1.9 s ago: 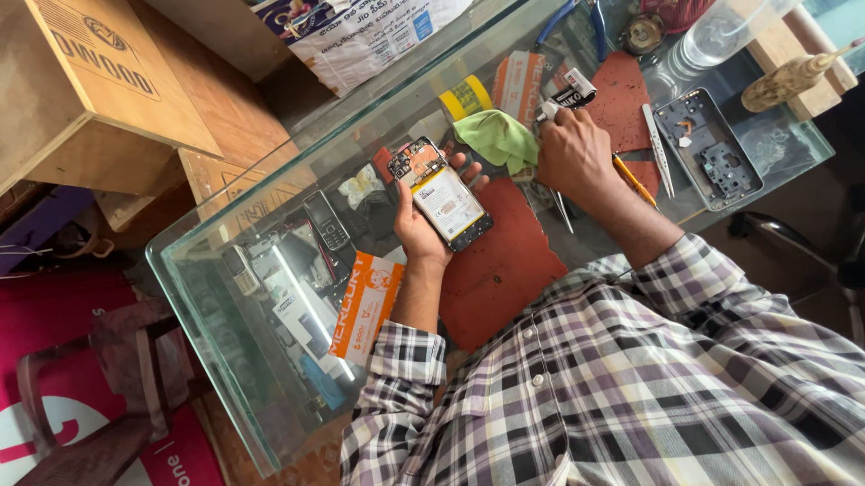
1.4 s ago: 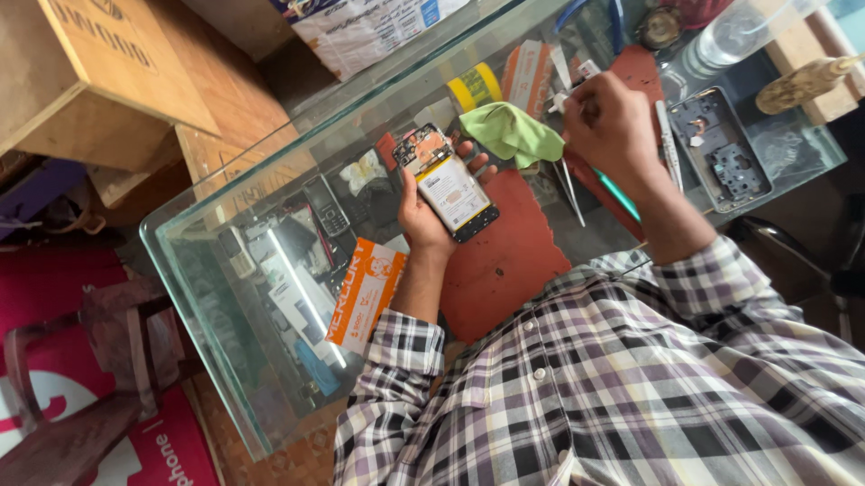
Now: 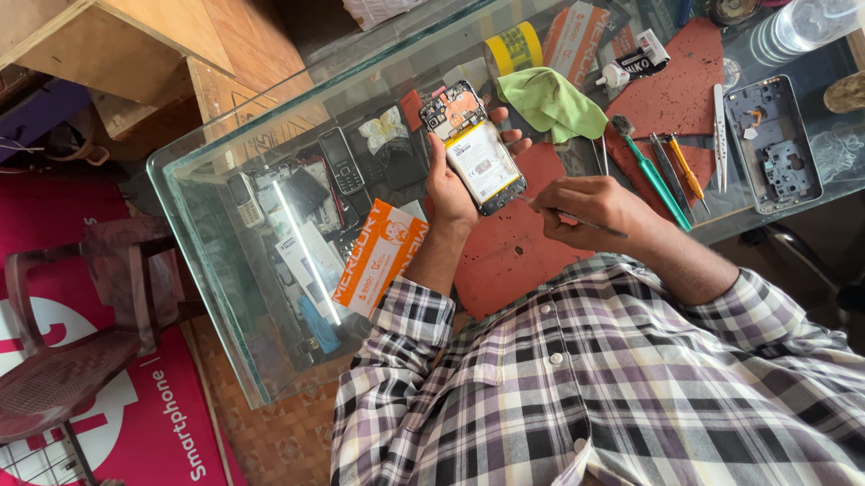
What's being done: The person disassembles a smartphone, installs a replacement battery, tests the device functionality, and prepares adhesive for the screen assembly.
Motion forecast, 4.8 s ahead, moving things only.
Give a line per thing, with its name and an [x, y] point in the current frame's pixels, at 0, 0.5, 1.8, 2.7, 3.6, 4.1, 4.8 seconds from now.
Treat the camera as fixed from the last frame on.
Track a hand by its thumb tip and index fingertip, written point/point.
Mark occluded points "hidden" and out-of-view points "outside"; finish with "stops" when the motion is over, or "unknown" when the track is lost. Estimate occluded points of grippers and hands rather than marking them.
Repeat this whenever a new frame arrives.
opened smartphone chassis: [473, 149] [479, 153] [506, 159] [504, 158] [501, 150] [505, 176] [514, 204]
white and yellow phone battery: [482, 162] [492, 168] [500, 184] [460, 184] [512, 174] [587, 104] [536, 72]
thin metal pry tool: [578, 217] [590, 176] [578, 156] [648, 172] [674, 82] stops
left hand: [424, 132]/[480, 103] [483, 143]/[496, 110] [506, 160]/[519, 120] [405, 142]/[504, 103] [471, 146]/[514, 121] [461, 158]/[503, 135] [470, 188]/[521, 177]
right hand: [549, 217]/[540, 207] [561, 177]/[557, 168] [563, 155]/[550, 167] [609, 136]/[605, 140] [506, 205]/[518, 163] [592, 102]/[598, 94] [536, 162]/[543, 142]

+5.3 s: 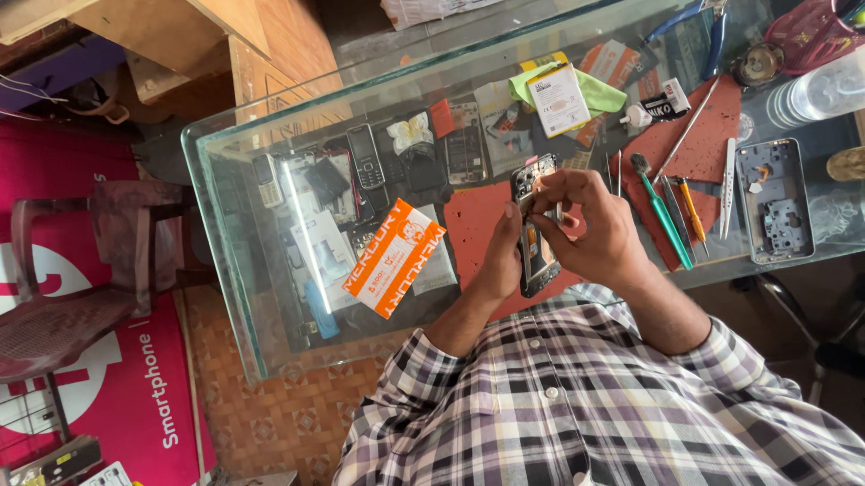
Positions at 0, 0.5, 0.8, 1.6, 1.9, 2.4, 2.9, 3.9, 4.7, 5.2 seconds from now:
opened smartphone chassis: [538, 227] [541, 231] [517, 216] [543, 170] [521, 146] [478, 124] stops
green-backed screen with orange flex cable: hidden hidden hidden [504, 211] [454, 214] [432, 218] [582, 256] [566, 296] stops
left hand: [504, 205]/[553, 194] [505, 202]/[557, 199] [468, 186]/[535, 173] [499, 191]/[513, 169] [471, 204]/[455, 166] [439, 221]/[408, 167] [546, 346]/[509, 238] [560, 226]/[569, 218] [560, 230]/[567, 223] [566, 230]/[572, 224]
right hand: [535, 216]/[555, 180] [543, 216]/[551, 182] [566, 251]/[552, 232] [570, 220]/[585, 159] [528, 191]/[554, 131] [519, 217]/[516, 175] [590, 183]/[574, 190] [578, 226]/[618, 204] stops

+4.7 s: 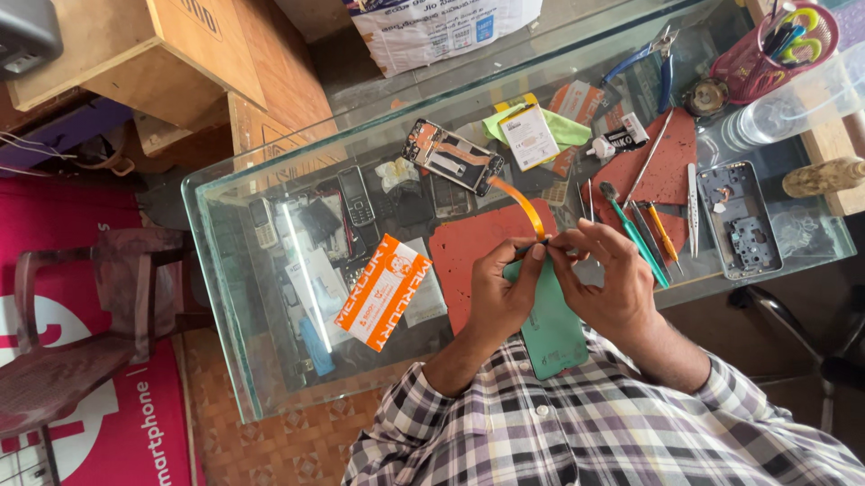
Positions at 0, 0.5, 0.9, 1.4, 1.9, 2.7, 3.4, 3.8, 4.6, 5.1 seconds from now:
green-backed screen with orange flex cable: [547, 313] [552, 313] [553, 310] [546, 304] [544, 305] [538, 307] [538, 306] [543, 301] [481, 259] [449, 262]
red rectangular work mat: [497, 263] [497, 263] [497, 263] [497, 263] [497, 263] [497, 263] [497, 263] [497, 263] [497, 263] [501, 240]
left hand: [540, 249]/[548, 243] [546, 250]/[552, 244] [542, 245]/[551, 242] [489, 226]/[533, 233] [493, 225]/[560, 237] [536, 248]/[559, 242] [545, 266]/[538, 236] [521, 260]/[515, 233] [469, 220]/[461, 215] [556, 255]/[533, 222]
right hand: [554, 246]/[589, 223] [558, 248]/[587, 218] [556, 250]/[577, 215] [589, 225]/[605, 207] [556, 260]/[551, 228] [560, 271]/[556, 261] [579, 291]/[566, 271] [595, 273]/[605, 229] [668, 217]/[672, 207] [648, 213]/[656, 196]

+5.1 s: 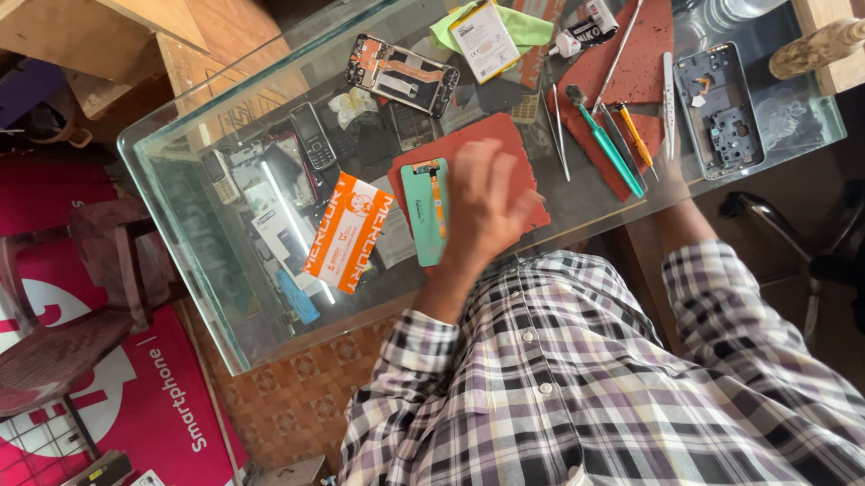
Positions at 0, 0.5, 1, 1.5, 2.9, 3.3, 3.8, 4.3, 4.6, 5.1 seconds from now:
white tape roll: hidden [616, 271] [538, 239] [530, 235] [522, 224] [521, 223] [523, 225] [522, 222] [526, 230] [517, 234]
red rectangular work mat: [466, 190] [446, 190] [436, 215] stops
orange and white Mercury packet: [349, 232] [341, 244] [337, 267] stops
left hand: [536, 197]/[507, 162] [535, 206]/[522, 184] [531, 239]/[541, 215] [525, 233]/[527, 211] [513, 241]/[502, 214] [513, 220]/[512, 189] [509, 221]/[509, 194] [510, 221]/[504, 192] [518, 242]/[508, 204] [517, 233]/[515, 202]
right hand: [638, 135]/[646, 115] [611, 276]/[616, 267] [560, 251]/[546, 252] [557, 249]/[547, 246] [554, 229]/[532, 210] [544, 242]/[538, 226] [538, 245]/[534, 228] [541, 237]/[534, 224] [551, 243]/[536, 226] [543, 238]/[534, 211]

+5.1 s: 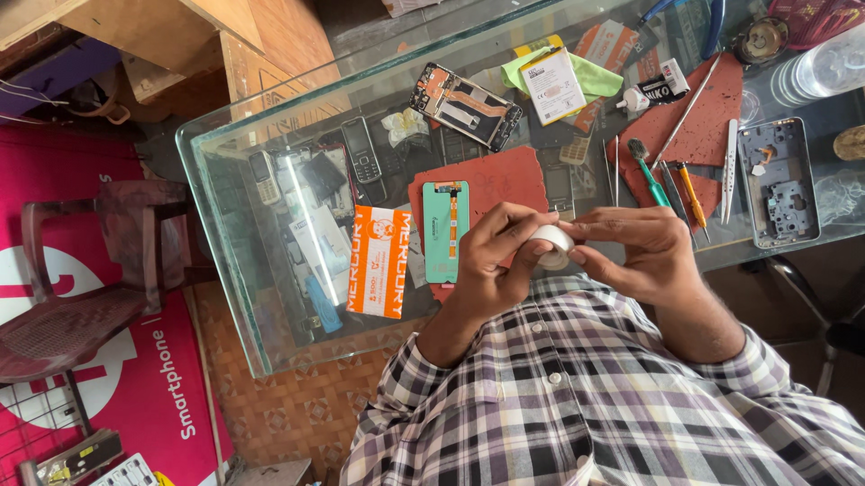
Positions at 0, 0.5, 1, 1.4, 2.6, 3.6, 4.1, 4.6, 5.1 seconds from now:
white tape roll: [551, 246] [558, 242] [562, 245] [557, 244] [569, 275] [574, 267] [538, 217] [504, 215] [503, 226]
left hand: [553, 244]/[553, 216] [562, 251]/[558, 228] [560, 248]/[559, 226] [556, 248]/[556, 230] [568, 260]/[579, 264] [574, 248]/[585, 246] [540, 240]/[539, 218] [501, 231]/[501, 211] [499, 239]/[503, 220]
right hand: [575, 253]/[569, 227] [582, 243]/[573, 218] [586, 239]/[573, 220] [582, 243]/[571, 221] [589, 284]/[595, 274] [598, 263]/[600, 252] [611, 246]/[620, 219] [557, 308]/[548, 273] [558, 290]/[577, 258]

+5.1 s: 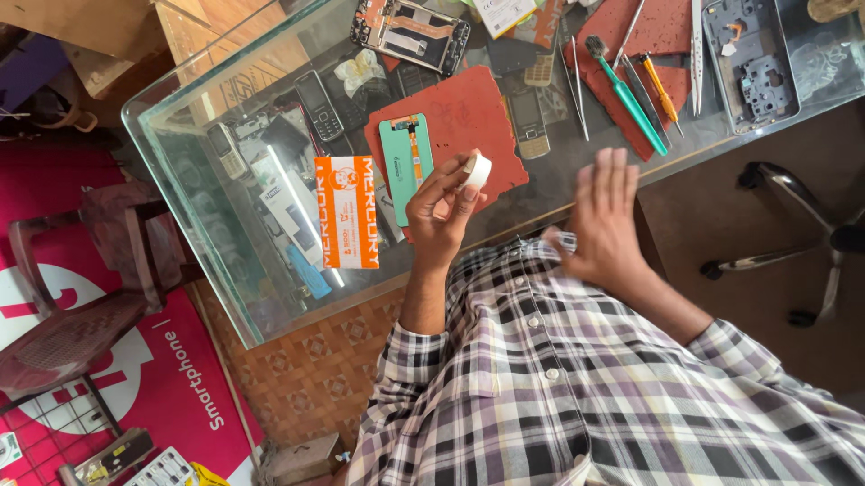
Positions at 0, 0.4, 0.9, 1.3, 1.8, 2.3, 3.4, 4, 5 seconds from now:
white tape roll: [476, 173] [518, 196] [540, 201] [565, 201] [559, 203] [557, 201] [564, 207] [565, 200] [574, 200]
left hand: [473, 187]/[474, 166] [514, 213]/[518, 195] [529, 223]/[540, 202] [567, 227]/[560, 200] [560, 213]/[560, 192] [557, 211]/[558, 192] [568, 218]/[570, 193] [565, 210]/[587, 186] [568, 206]/[590, 182]
right hand: [545, 233]/[561, 196] [557, 206]/[558, 185] [563, 202]/[566, 192] [593, 191]/[591, 184] [592, 188]/[585, 183] [584, 193]/[574, 193] [614, 182]/[621, 178] [617, 180]/[630, 173] [624, 221]/[618, 170]

